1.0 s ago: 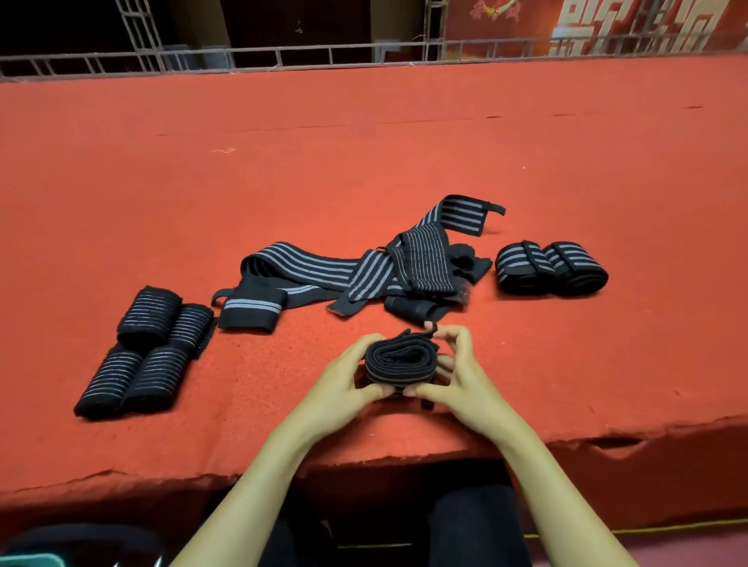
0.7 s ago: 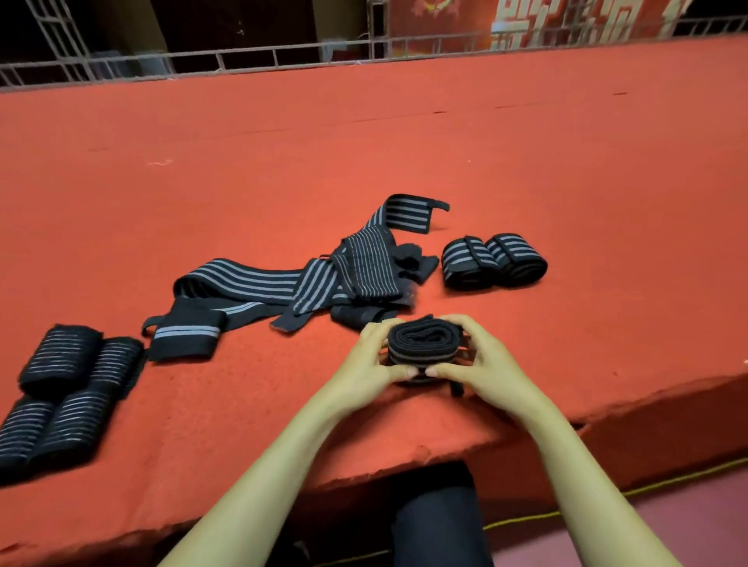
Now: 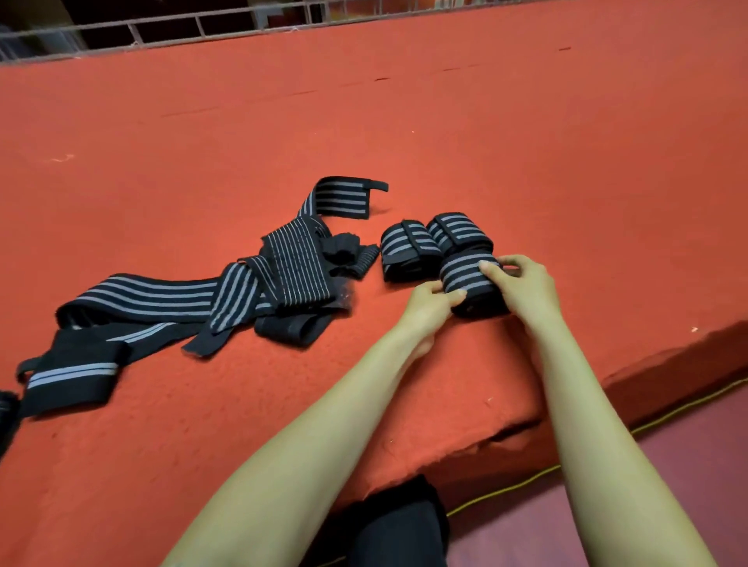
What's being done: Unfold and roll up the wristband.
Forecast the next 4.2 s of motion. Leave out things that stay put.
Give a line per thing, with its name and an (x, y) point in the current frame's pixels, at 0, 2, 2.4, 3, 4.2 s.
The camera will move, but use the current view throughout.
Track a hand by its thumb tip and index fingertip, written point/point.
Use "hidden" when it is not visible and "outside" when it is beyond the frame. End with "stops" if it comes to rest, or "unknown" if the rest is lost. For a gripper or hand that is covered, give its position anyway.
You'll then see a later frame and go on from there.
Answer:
black wristband with thin stripes: (297, 264) (279, 281) (298, 284) (283, 303) (190, 437)
black wristband with thin stripes: (292, 327) (276, 337) (319, 282) (303, 276) (365, 309)
right hand: (480, 262)/(492, 260) (293, 321)/(294, 326) (331, 270)/(331, 285) (310, 276)/(295, 277) (308, 369)/(326, 320)

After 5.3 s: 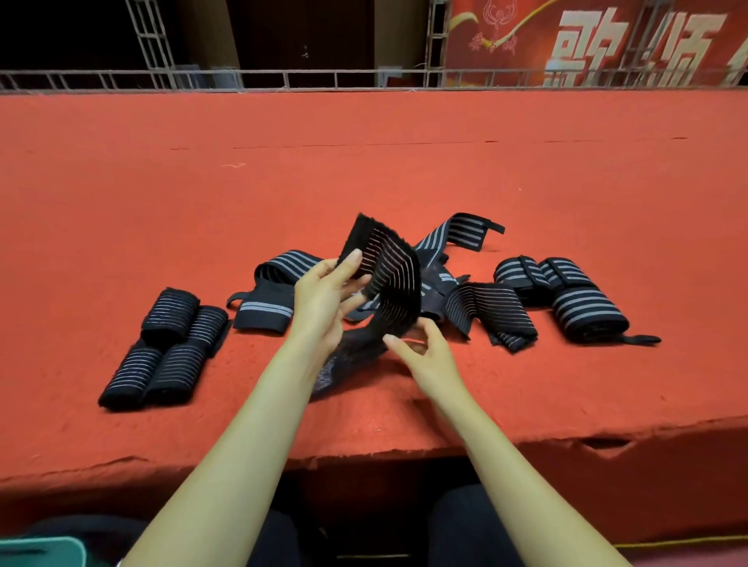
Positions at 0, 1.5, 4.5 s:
black wristband with thin stripes: (392, 286) (388, 399) (390, 397)
black wristband with thin stripes: (493, 311) (493, 311) (399, 331)
left hand: (362, 254)/(354, 266) (372, 394)/(373, 377) (289, 334)/(296, 328)
right hand: (384, 339)/(394, 326) (460, 345)/(474, 329) (511, 297)/(510, 296)

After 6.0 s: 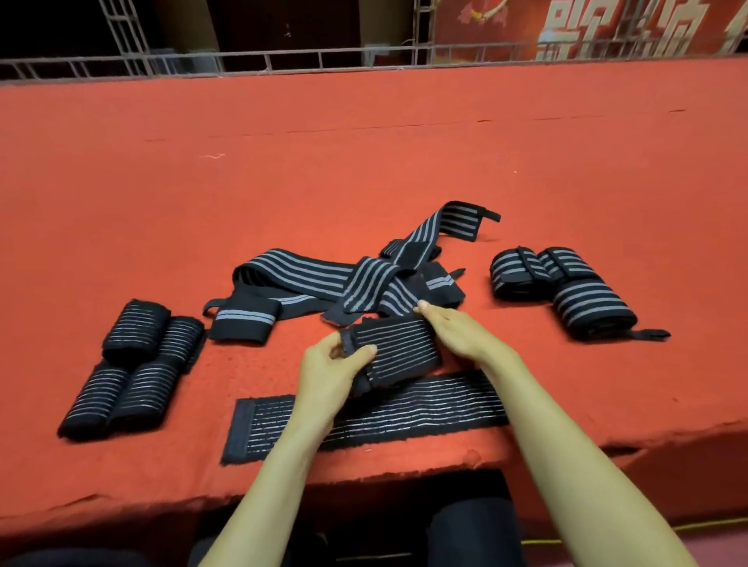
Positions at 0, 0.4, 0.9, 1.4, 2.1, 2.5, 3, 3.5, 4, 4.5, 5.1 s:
black wristband with thin stripes: (395, 350) (343, 344) (366, 342) (359, 332) (358, 385) (354, 385) (382, 400) (383, 408) (386, 408) (394, 410) (399, 408)
left hand: (374, 349)/(371, 336) (339, 329)/(335, 316) (335, 333)/(336, 325) (207, 340)/(212, 336) (242, 401)/(235, 387) (233, 397)/(229, 379) (248, 415)/(248, 401) (248, 434)/(252, 420) (256, 439)/(248, 412) (242, 436)/(241, 422) (252, 434)/(245, 431)
right hand: (419, 303)/(410, 309) (406, 325)/(412, 301) (393, 314)/(387, 321) (497, 299)/(494, 294) (468, 363)/(487, 351) (471, 362)/(480, 345) (522, 373)/(529, 348) (525, 384)/(532, 358) (427, 394)/(433, 378) (290, 438)/(286, 401) (288, 434)/(285, 401)

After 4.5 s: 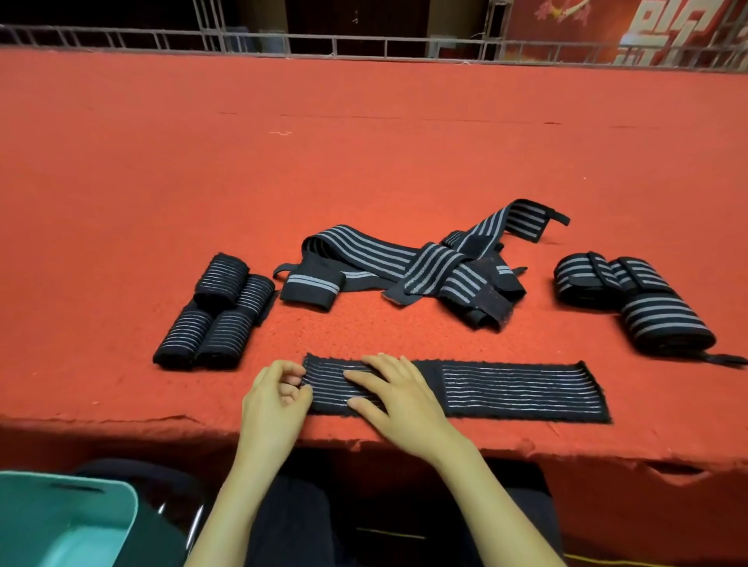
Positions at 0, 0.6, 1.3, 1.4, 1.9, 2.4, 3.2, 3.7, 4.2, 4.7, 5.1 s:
black wristband with thin stripes: hidden hidden hidden hidden (394, 386) (413, 379) (431, 383) (305, 403) (355, 375) (372, 391) (419, 386)
black wristband with thin stripes: (450, 389) (455, 388) (474, 388) (476, 388) (485, 389) (506, 388) (512, 391) (452, 392) (472, 394) (472, 393) (432, 390)
left hand: (304, 390)/(307, 375) (314, 389)/(310, 385) (332, 391)/(332, 389) (335, 387)/(329, 384) (352, 390)/(366, 380) (371, 390)/(370, 371) (398, 386)/(388, 366) (322, 392)/(310, 377) (365, 391)/(372, 380) (364, 398)/(354, 370) (408, 397)/(398, 372)
right hand: (352, 397)/(346, 366) (349, 394)/(345, 366) (382, 412)/(380, 362) (378, 409)/(381, 363) (379, 408)/(381, 360) (416, 409)/(413, 382) (414, 414)/(414, 379) (346, 427)/(346, 392) (375, 420)/(383, 389) (381, 422)/(386, 391) (411, 421)/(417, 393)

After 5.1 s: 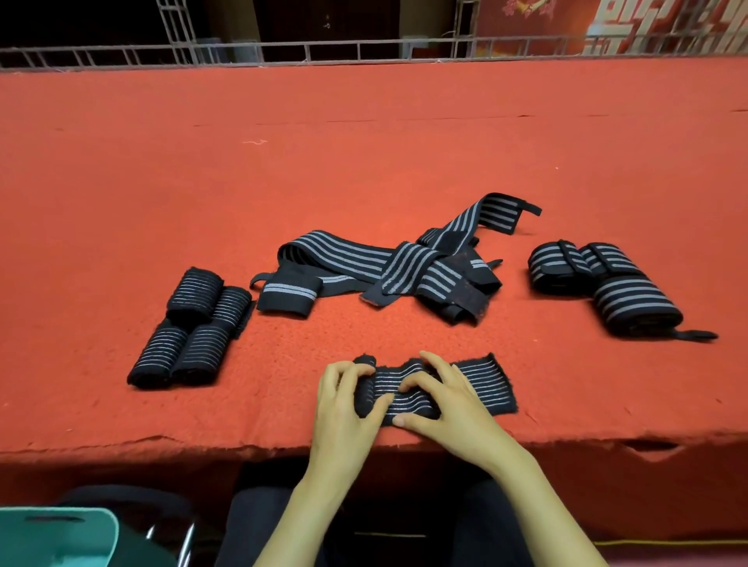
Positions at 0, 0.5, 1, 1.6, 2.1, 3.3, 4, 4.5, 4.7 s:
black wristband with thin stripes: (365, 386) (380, 387) (376, 380) (345, 390) (349, 386) (397, 387) (444, 392) (413, 360) (416, 363)
black wristband with thin stripes: (411, 388) (418, 393) (414, 392) (373, 387) (388, 388) (424, 391) (444, 392) (413, 360) (416, 363)
left hand: (388, 397)/(376, 373) (384, 397)/(366, 367) (384, 392)/(363, 360) (367, 395)/(358, 380) (355, 394)/(340, 373) (396, 389)/(388, 361) (434, 385)/(437, 363) (408, 366)/(408, 329) (400, 371)/(406, 333)
right hand: (392, 420)/(397, 392) (397, 418)/(397, 388) (388, 422)/(390, 392) (374, 411)/(381, 389) (393, 392)/(401, 353) (435, 393)/(446, 365) (445, 368)/(442, 364) (429, 373)/(421, 324) (414, 382)/(419, 327)

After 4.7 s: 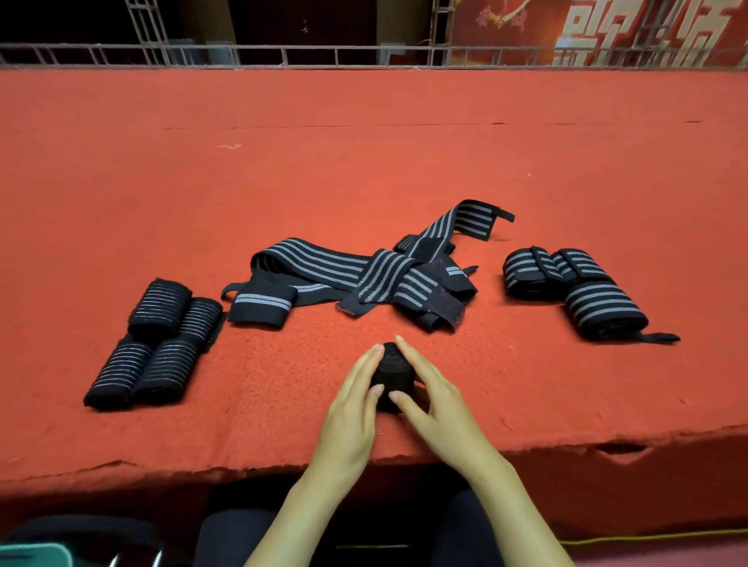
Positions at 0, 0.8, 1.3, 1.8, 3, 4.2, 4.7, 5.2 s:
black wristband with thin stripes: (394, 374) (336, 357) (221, 353) (213, 351) stops
black wristband with thin stripes: (394, 374) (336, 357) (221, 353) (213, 351) stops
long black wrap with wide gray stripes: (385, 274) (385, 274) (385, 274) (385, 274) (385, 274) (384, 247) (362, 285) (370, 318)
left hand: (377, 383)/(383, 345) (340, 366)/(334, 341) (209, 358)/(205, 355) (203, 365)/(204, 360) (376, 282)/(354, 264) (334, 231)/(334, 238) (298, 314)/(334, 302) (263, 380)/(296, 360)
right hand: (392, 394)/(396, 338) (346, 366)/(340, 331) (222, 355)/(246, 343) (219, 347)/(245, 335) (407, 299)/(414, 274) (403, 305)/(410, 285) (395, 285)/(360, 245) (463, 285)/(461, 276)

